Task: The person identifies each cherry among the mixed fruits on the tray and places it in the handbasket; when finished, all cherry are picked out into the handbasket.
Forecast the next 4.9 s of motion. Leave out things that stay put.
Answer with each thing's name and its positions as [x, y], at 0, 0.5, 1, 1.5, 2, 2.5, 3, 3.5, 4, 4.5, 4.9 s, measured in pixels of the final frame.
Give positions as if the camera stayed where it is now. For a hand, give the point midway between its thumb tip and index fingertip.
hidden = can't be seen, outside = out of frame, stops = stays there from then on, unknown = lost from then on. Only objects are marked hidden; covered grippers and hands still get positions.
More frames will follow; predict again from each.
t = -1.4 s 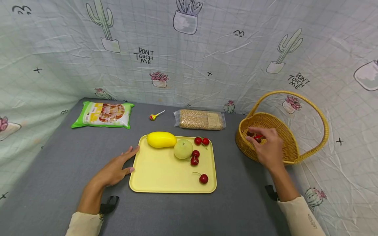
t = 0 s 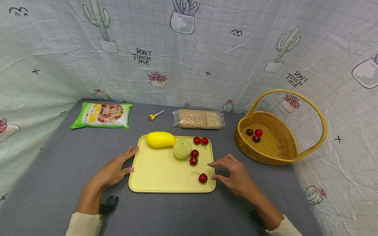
dark red cherry: [203, 178] [203, 178] [203, 178] [203, 179] [207, 173] [213, 165] [222, 158] [229, 152] [239, 147] [247, 142] [255, 138]
right hand: [209, 173] [204, 180] [201, 181] [201, 181] [205, 175] [212, 167] [221, 160] [228, 153] [238, 148] [247, 143] [256, 139]

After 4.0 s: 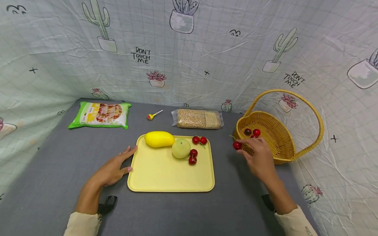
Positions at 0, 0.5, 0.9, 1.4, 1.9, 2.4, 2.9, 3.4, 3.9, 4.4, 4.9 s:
dark red cherry: [237, 146] [246, 141] [254, 137] [260, 135] [264, 134] stops
right hand: [237, 147] [246, 142] [254, 138] [260, 135] [263, 133] [265, 135] [265, 138] [266, 136] [264, 129] [249, 129] [228, 139]

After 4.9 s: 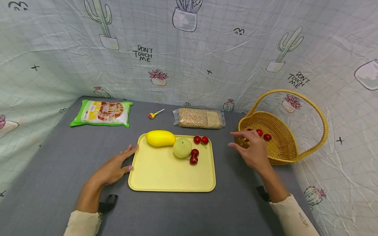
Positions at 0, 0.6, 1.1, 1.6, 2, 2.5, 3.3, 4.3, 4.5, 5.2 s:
dark red cherry: [194, 160] [194, 160] [194, 160] [192, 162] [194, 164] [200, 165] [200, 159] [224, 142] [231, 140] [248, 135]
dark red cherry: [195, 153] [195, 153] [195, 153] [195, 153] [195, 153] [197, 157] [201, 163] stops
right hand: [230, 140] [207, 154] [196, 162] [191, 163] [191, 164] [197, 165] [198, 161] [222, 144] [229, 141] [248, 136]

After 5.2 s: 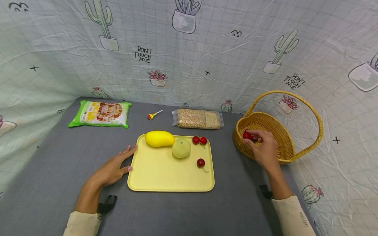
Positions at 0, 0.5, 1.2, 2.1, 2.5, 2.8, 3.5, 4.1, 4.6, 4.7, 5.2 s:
dark red cherry: [246, 135] [257, 137] [265, 138] [264, 141] stops
right hand: [246, 136] [256, 135] [263, 138] [262, 142] [263, 136] [256, 131] [227, 144] [206, 161] [198, 165] stops

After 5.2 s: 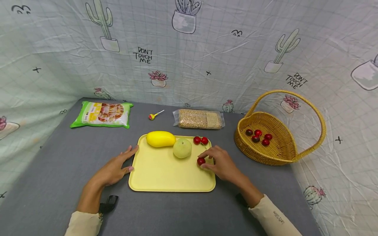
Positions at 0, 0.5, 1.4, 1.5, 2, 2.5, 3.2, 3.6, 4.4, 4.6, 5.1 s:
dark red cherry: [201, 161] [209, 150] [235, 132] [237, 131] [249, 128] [252, 131] [251, 135] [250, 137] stops
right hand: [199, 163] [207, 152] [233, 133] [236, 132] [248, 128] [251, 130] [249, 136] [248, 137] [247, 129] [243, 128] [224, 134]

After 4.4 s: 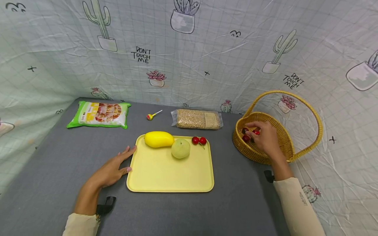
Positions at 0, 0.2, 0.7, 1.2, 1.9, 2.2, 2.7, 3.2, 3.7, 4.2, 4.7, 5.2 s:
bright red cherry: [203, 141] [203, 141] [203, 141] [203, 141] [202, 141] [203, 142] [205, 141] [208, 139] [214, 134] [229, 127] [244, 124] [258, 124]
right hand: [245, 129] [241, 128] [222, 134] [208, 141] [200, 143] [200, 143] [203, 143] [206, 141] [213, 136] [228, 128] [244, 125] [258, 124]

